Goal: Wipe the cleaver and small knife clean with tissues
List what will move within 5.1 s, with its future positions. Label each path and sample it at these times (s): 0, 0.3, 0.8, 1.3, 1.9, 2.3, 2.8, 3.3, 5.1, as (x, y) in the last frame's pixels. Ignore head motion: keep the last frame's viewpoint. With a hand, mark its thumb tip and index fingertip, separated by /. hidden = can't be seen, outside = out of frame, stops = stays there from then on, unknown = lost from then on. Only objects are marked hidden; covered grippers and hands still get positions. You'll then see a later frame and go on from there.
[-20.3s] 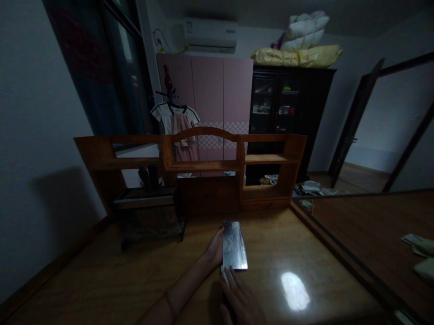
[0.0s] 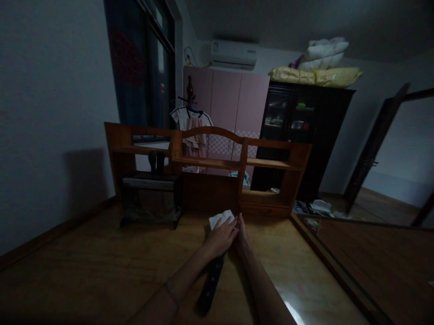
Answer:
steel cleaver with black handle: (220, 253) (219, 254) (220, 254) (219, 254) (218, 252) (217, 251) (218, 251) (219, 250) (230, 247)
white tissue: (221, 219) (227, 221) (219, 218) (223, 218) (216, 217) (217, 215) (224, 217) (220, 216) (235, 229)
left hand: (238, 232)/(240, 220) (238, 231)/(238, 217) (230, 225)/(226, 213) (235, 228)/(238, 217) (227, 221)/(225, 213) (227, 221)/(228, 211) (232, 223)/(237, 218) (224, 220)/(226, 212) (242, 235)/(249, 231)
right hand: (236, 213)/(229, 218) (240, 213)/(231, 213) (236, 214)/(229, 215) (234, 215)/(229, 213) (232, 213)/(222, 214) (230, 213)/(221, 212) (235, 213)/(223, 216) (235, 214)/(224, 212) (252, 215)/(245, 215)

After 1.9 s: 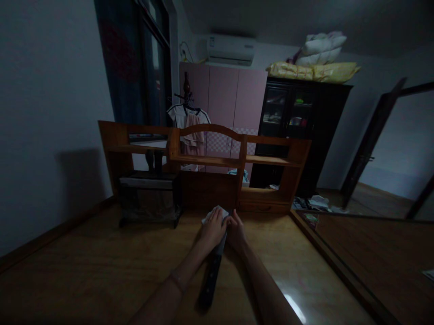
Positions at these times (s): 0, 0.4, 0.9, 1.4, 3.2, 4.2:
steel cleaver with black handle: (219, 250) (218, 249) (219, 249) (220, 248) (231, 244) (230, 246)
white tissue: (216, 215) (218, 213) (224, 214) (220, 213) (236, 226) (233, 222)
left hand: (228, 219)/(225, 210) (227, 218)/(228, 208) (232, 221)/(238, 216) (224, 217)/(226, 210) (243, 232)/(249, 228) (242, 230)/(246, 222)
right hand: (232, 210)/(222, 212) (230, 211)/(221, 210) (235, 211)/(224, 214) (235, 211)/(224, 210) (252, 212)/(245, 212) (249, 211)/(243, 211)

